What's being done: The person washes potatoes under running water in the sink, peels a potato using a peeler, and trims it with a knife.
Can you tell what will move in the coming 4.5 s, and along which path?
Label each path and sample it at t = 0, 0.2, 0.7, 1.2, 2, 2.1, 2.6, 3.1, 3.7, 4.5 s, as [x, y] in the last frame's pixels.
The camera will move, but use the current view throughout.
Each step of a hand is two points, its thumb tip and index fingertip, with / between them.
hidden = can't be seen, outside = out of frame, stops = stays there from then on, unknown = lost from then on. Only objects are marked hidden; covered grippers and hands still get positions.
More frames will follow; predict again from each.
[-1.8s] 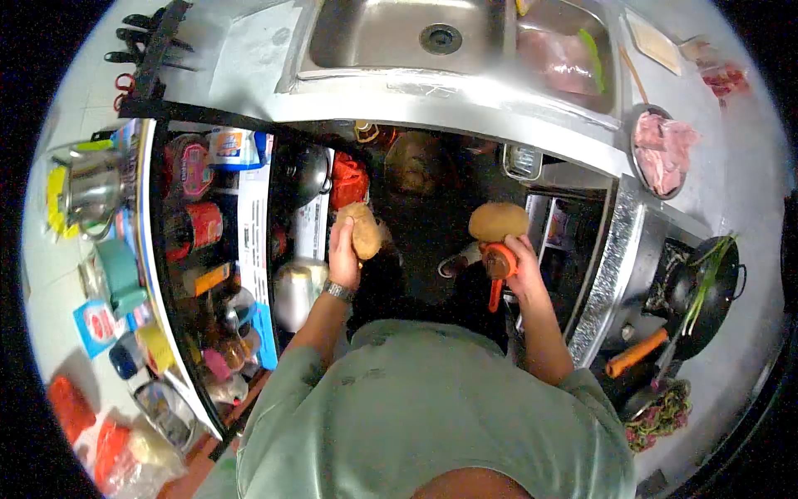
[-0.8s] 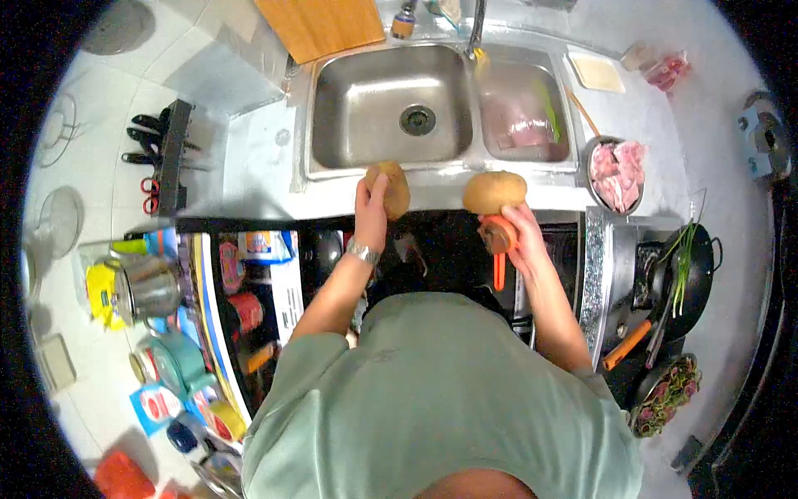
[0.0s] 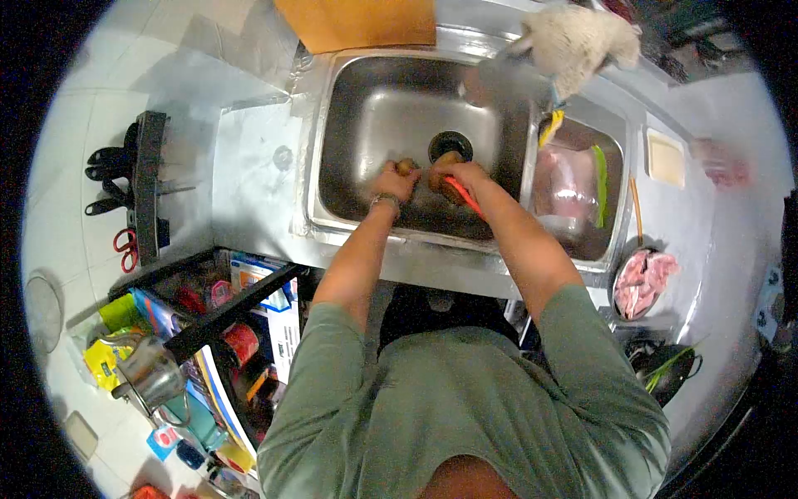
smooth oval potato: [446, 167] [435, 154] [436, 148] [436, 148] [436, 148] [436, 148] [436, 148] [430, 143] [421, 156] [406, 178]
knobbly brown potato: [404, 170] [403, 166] hidden hidden hidden hidden [381, 168] stops
orange peeler: [463, 195] [477, 202] [310, 154] [270, 173] stops
left hand: [422, 173]/[395, 167] [416, 171]/[393, 164] [430, 181]/[414, 153] [403, 181]/[393, 158] [394, 134]/[391, 127] [401, 135]/[400, 129] [432, 146]/[439, 143] [398, 166]/[402, 168] [387, 150]/[400, 151] [392, 156]/[395, 162]
right hand: [437, 169]/[445, 170] [445, 149]/[447, 160] [276, 111]/[282, 112] [350, 156]/[357, 140] [522, 99]/[533, 87] [484, 127]/[492, 115] [426, 124]/[422, 126] [423, 150]/[429, 123] [398, 141]/[396, 144] [402, 146]/[404, 139]

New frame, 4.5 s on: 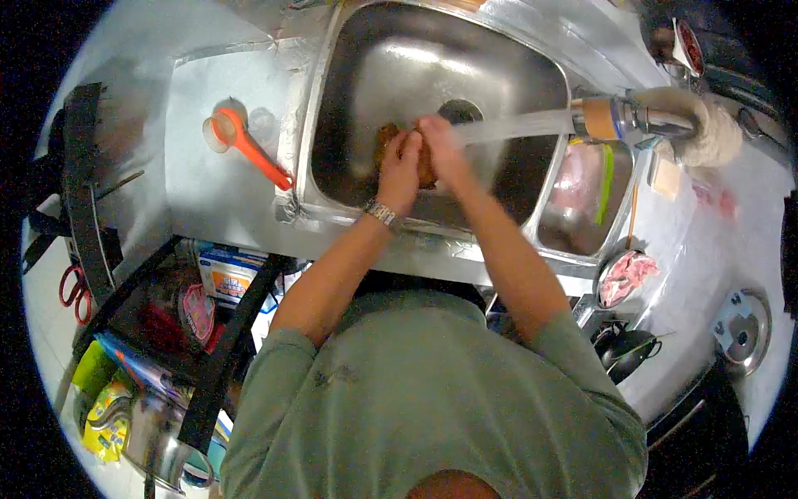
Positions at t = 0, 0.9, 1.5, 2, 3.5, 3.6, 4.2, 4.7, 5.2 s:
smooth oval potato: [424, 160] [424, 151] [430, 154] [431, 149] [435, 146] [440, 149] [444, 155] [446, 157] [450, 151]
left hand: [414, 135]/[408, 137] [400, 132]/[416, 132] [416, 132]/[442, 141] [427, 121]/[439, 123] [422, 113]/[446, 131] [438, 122]/[447, 134] [445, 137]/[437, 127] [453, 132]/[437, 119] [451, 132]/[440, 120]
right hand: [429, 125]/[427, 113] [441, 132]/[444, 121] [440, 113]/[427, 117] [435, 123]/[439, 115] [448, 112]/[434, 114] [459, 119]/[449, 119] [460, 133]/[441, 140] [459, 132]/[451, 132] [460, 130]/[447, 130]

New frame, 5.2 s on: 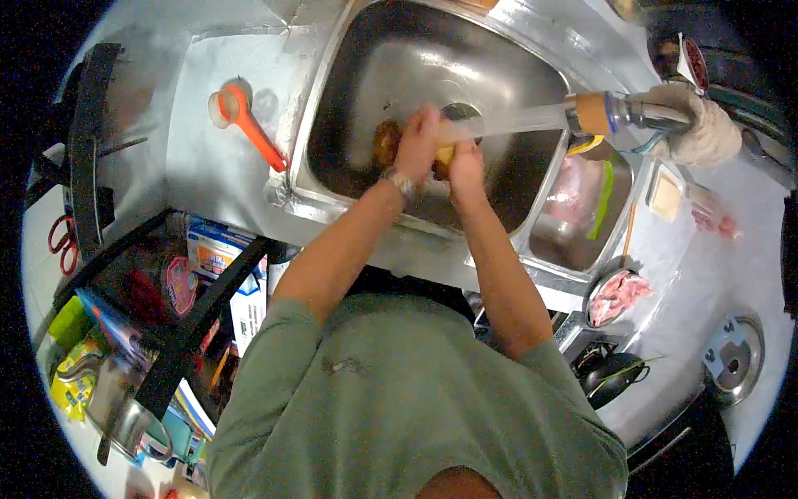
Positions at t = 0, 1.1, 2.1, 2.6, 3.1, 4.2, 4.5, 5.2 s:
smooth oval potato: [445, 150] [439, 146] [443, 142] [443, 138] [445, 147] [446, 140] [443, 146] [441, 166]
left hand: [447, 130]/[438, 119] [433, 112]/[434, 119] [453, 146]/[438, 113] [457, 161]/[428, 113] [437, 127]/[432, 111] [439, 121]/[447, 122] [424, 113]/[437, 119] [443, 124]/[437, 123]
right hand: [457, 129]/[444, 129] [461, 132]/[435, 134] [466, 129]/[444, 126] [471, 124]/[441, 122] [468, 134]/[438, 129] [445, 133]/[458, 121] [441, 140]/[452, 133] [455, 141]/[433, 148]

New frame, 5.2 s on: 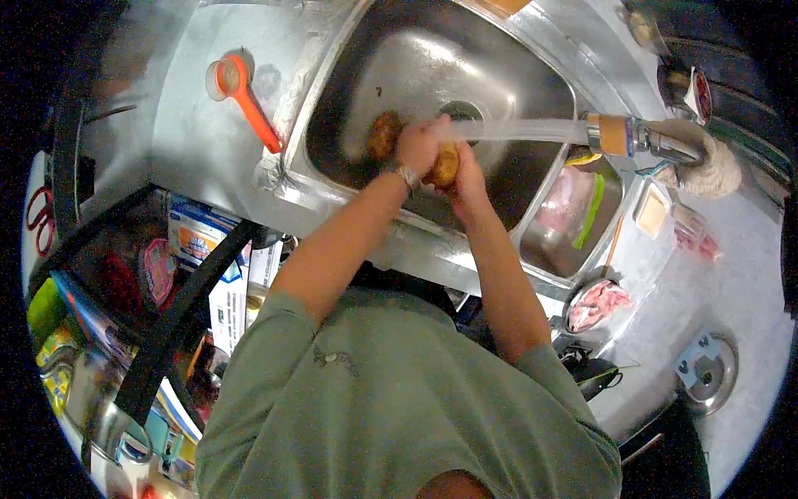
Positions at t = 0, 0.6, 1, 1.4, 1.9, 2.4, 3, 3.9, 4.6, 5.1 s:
smooth oval potato: [443, 163] [446, 141] [448, 161] [447, 161] [445, 147] [441, 154] [421, 151] [445, 120] [429, 109] [438, 123]
left hand: [451, 121]/[443, 119] [464, 155]/[431, 116] [440, 126]/[450, 140] [455, 137]/[458, 129] [443, 126]/[445, 120] [435, 126]/[424, 119] [415, 115]/[424, 125] [428, 90]/[435, 95] [421, 76]/[424, 79] [429, 98]/[424, 96]
right hand: [460, 140]/[436, 144] [470, 136]/[453, 132] [457, 157]/[466, 143] [473, 144]/[441, 150] [471, 138]/[446, 140] [448, 118]/[434, 126] [542, 167]/[568, 144] [458, 120]/[469, 104] [438, 87]/[437, 78] [446, 103]/[450, 109]

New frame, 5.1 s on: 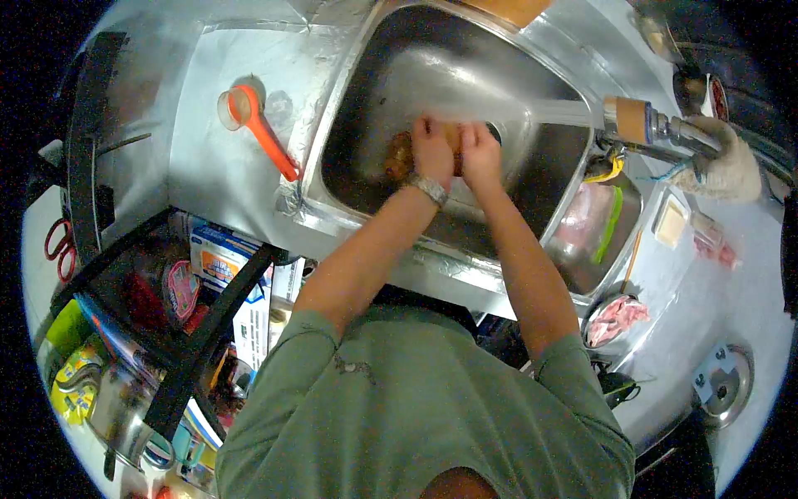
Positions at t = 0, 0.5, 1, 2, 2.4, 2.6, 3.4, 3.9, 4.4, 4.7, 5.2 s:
smooth oval potato: [454, 143] [486, 136] [514, 130] stops
knobbly brown potato: [400, 156] [419, 153] [438, 150] [443, 143] [445, 142] [430, 131] [435, 153] [440, 149] [442, 126] [443, 139] [451, 145]
left hand: [443, 120]/[438, 117] [422, 144]/[399, 118] [445, 142]/[425, 131] [431, 109]/[438, 117] [429, 107]/[442, 116] [415, 101]/[434, 112] [418, 106]/[440, 123] [428, 101]/[456, 119] [445, 116]/[431, 107] [447, 110]/[444, 114] [454, 115]/[454, 116]
right hand: [459, 124]/[465, 129] [488, 118]/[502, 117] [443, 157]/[452, 144] [439, 148]/[459, 134] [462, 117]/[442, 126] [433, 123]/[436, 110] [430, 120]/[435, 108] [437, 122]/[436, 110] [468, 112]/[456, 114] [464, 133]/[456, 137] [471, 130]/[460, 136]

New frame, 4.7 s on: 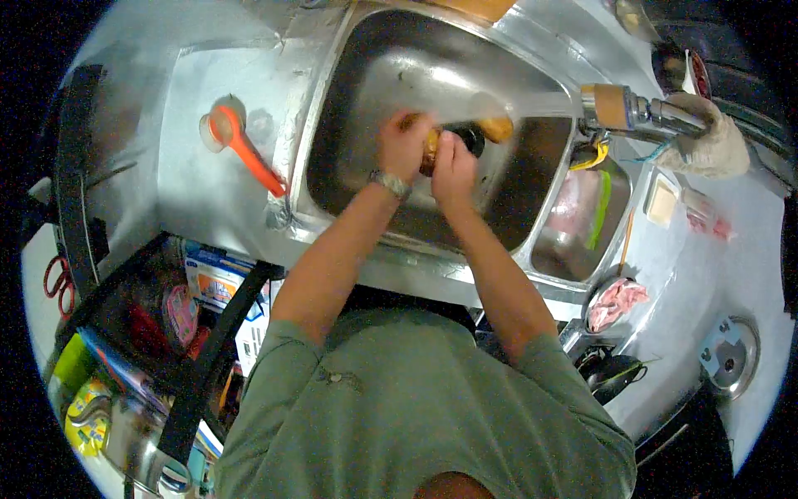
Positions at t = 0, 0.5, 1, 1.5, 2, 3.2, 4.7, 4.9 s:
knobbly brown potato: [424, 141] [432, 145] [436, 152] [441, 150] [435, 148] [435, 149] [440, 141] [440, 142]
left hand: [426, 112]/[423, 116] [433, 116]/[434, 117] [432, 117]/[436, 118] [431, 112]/[434, 114] [429, 111]/[419, 116] [442, 119]/[437, 126] [428, 153]/[434, 117] [427, 153]/[433, 117]
right hand: [445, 133]/[438, 138] [452, 129]/[441, 135] [450, 126]/[435, 133] [457, 123]/[433, 136] [457, 126]/[437, 139] [450, 122]/[451, 126] [453, 117]/[451, 120] [451, 118]/[448, 118]

